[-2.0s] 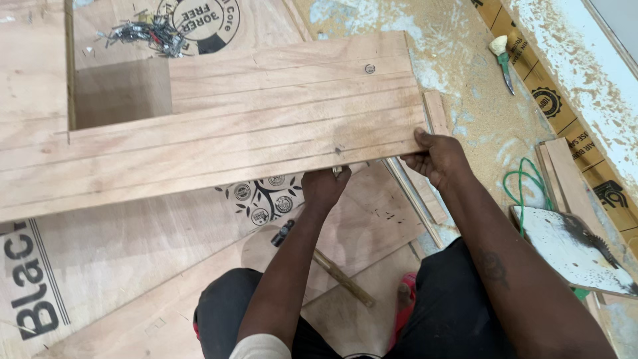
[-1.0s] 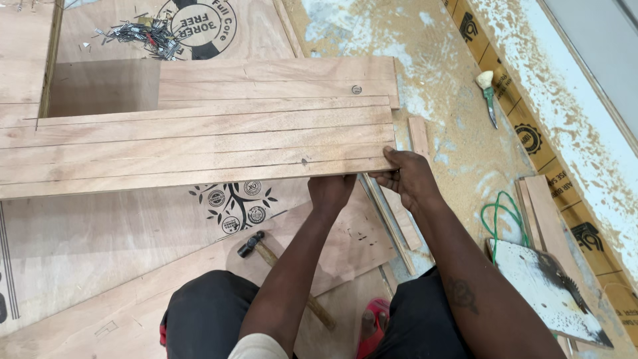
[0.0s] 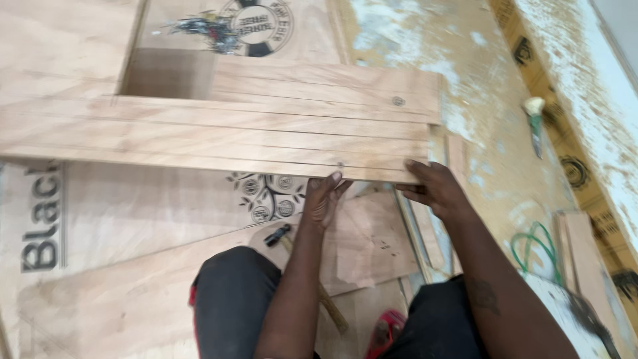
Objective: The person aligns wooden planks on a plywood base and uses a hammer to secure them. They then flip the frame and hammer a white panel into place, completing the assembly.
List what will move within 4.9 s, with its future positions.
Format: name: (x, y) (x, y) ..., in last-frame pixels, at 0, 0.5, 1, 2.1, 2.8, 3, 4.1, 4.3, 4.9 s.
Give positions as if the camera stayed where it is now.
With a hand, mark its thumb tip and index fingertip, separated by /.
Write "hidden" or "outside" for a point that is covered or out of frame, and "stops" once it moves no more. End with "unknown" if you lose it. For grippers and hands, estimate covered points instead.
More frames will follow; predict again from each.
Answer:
L-shaped plywood panel with pencil lines: (189, 134) (199, 155) (181, 148) (169, 145) (174, 143) (180, 141) (181, 142) (180, 143) (179, 148)
small white laminated plywood panel: hidden (339, 216) (339, 216) (364, 195) (366, 199) (373, 200) (406, 203) (406, 204) hidden
left hand: (338, 175)/(338, 164) (304, 179)/(304, 172) (272, 169)/(280, 169) (367, 206)/(353, 195) (379, 205)/(354, 184) (385, 186)/(376, 179) (417, 209)/(400, 188) (416, 215)/(404, 186) (419, 202)/(414, 183)
right hand: (410, 162)/(406, 167) (388, 170)/(424, 141) (393, 155)/(425, 155) (396, 150)/(410, 139) (402, 148)/(406, 143) (411, 144)/(406, 145) (413, 150)/(404, 151) (412, 151)/(404, 152) (412, 152)/(404, 157)

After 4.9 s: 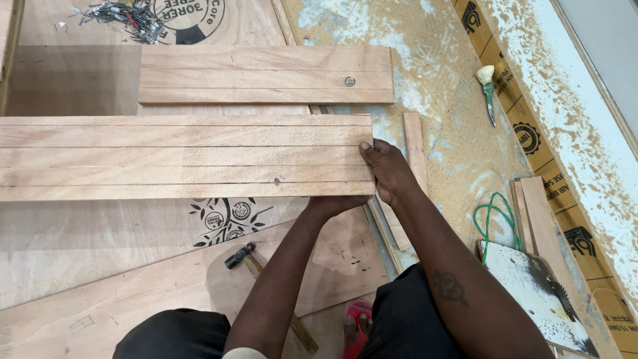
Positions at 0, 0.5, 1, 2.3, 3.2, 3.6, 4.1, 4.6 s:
L-shaped plywood panel with pencil lines: (88, 157) (87, 150) (116, 137) (116, 135) (90, 138) (93, 136) (96, 141) (100, 144)
ball-peen hammer with wooden handle: (264, 284) (264, 284) (264, 284) (264, 284) (264, 284) (264, 284) (247, 282) (261, 278)
small white laminated plywood panel: hidden hidden (346, 188) (338, 186) (337, 183) (336, 183) (330, 196) (330, 196)
left hand: (372, 192)/(367, 171) (371, 190)/(362, 168) (357, 202)/(338, 174) (352, 205)/(331, 175) (352, 202)/(332, 178) (349, 203)/(322, 171) (246, 262)/(222, 270) (218, 259)/(214, 271)
right hand: (361, 142)/(354, 146) (363, 140)/(356, 143) (365, 129)/(361, 129) (358, 129)/(361, 124) (361, 125)/(362, 123) (362, 124)/(361, 126) (359, 131)/(360, 131) (358, 135)/(360, 136)

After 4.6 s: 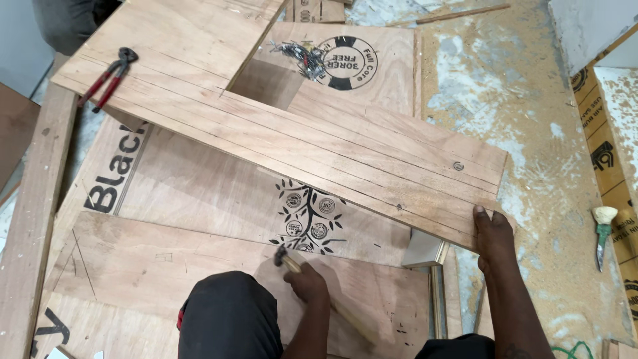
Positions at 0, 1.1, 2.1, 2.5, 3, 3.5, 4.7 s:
L-shaped plywood panel with pencil lines: (279, 140) (288, 140) (289, 142) (291, 142) (287, 141) (294, 142) (294, 142)
ball-peen hammer with wooden handle: (327, 299) (273, 148) stops
left hand: (303, 263)/(293, 273) (277, 134)/(244, 119) (365, 251)/(395, 196) (371, 212)/(390, 187) (370, 201)/(382, 178) stops

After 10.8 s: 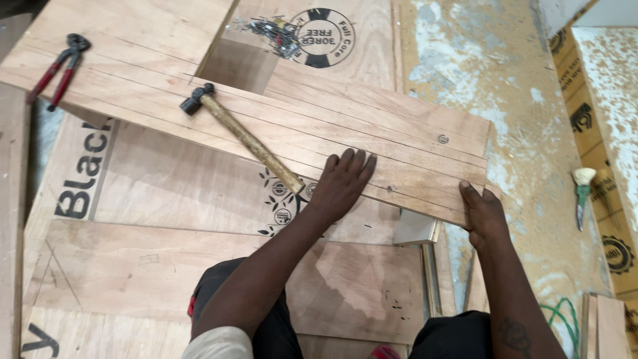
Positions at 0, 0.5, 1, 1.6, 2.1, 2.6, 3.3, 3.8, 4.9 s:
L-shaped plywood panel with pencil lines: (254, 123) (262, 126) (261, 127) (265, 116) (265, 120) (262, 128) (262, 126) (264, 129) (309, 136)
small white laminated plywood panel: (417, 228) (417, 228) (417, 228) (417, 228) (417, 228) (417, 228) (417, 228) (417, 228) (431, 230)
left hand: (358, 179)/(370, 154) (359, 180)/(375, 155) (358, 179)/(377, 154) (429, 249)/(438, 193) (473, 311)/(500, 264) (404, 225)/(417, 193) (388, 244)/(388, 222) (410, 265)/(401, 227) (442, 241)/(428, 217)
right hand: (463, 183)/(460, 182) (463, 183)/(462, 186) (463, 183)/(464, 187) (475, 183)/(472, 183) stops

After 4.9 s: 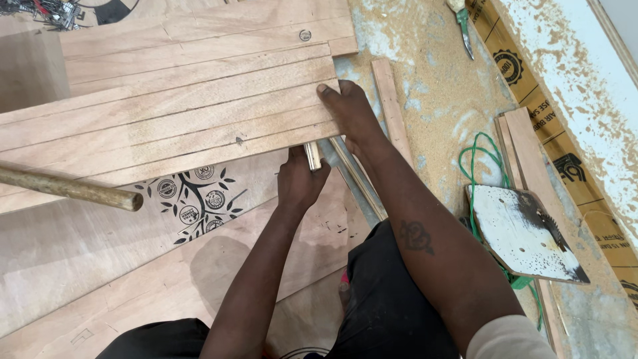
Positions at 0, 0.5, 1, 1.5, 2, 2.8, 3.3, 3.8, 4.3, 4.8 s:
L-shaped plywood panel with pencil lines: (65, 143) (65, 142) (58, 139) (52, 144) (52, 141) (60, 132) (54, 139) (52, 142) (47, 148) (24, 159)
small white laminated plywood panel: (311, 156) (314, 145) (319, 145) (317, 146) (318, 146) (310, 143) (310, 153) stops
left hand: (325, 161)/(302, 143) (326, 142)/(315, 140) (330, 142)/(313, 135) (333, 150)/(311, 132) (331, 149)/(310, 141) (322, 147)/(296, 140) (329, 165)/(290, 130) (287, 215)/(278, 187) (298, 204)/(275, 183) (245, 176)/(221, 133)
right hand: (319, 86)/(316, 91) (320, 85)/(316, 90) (319, 81)/(316, 86) (318, 85)/(316, 88) (319, 83)/(315, 88) (321, 77)/(319, 83) (316, 87)/(320, 86) (314, 89)/(322, 89) (311, 93)/(323, 91) (303, 99)/(321, 94)

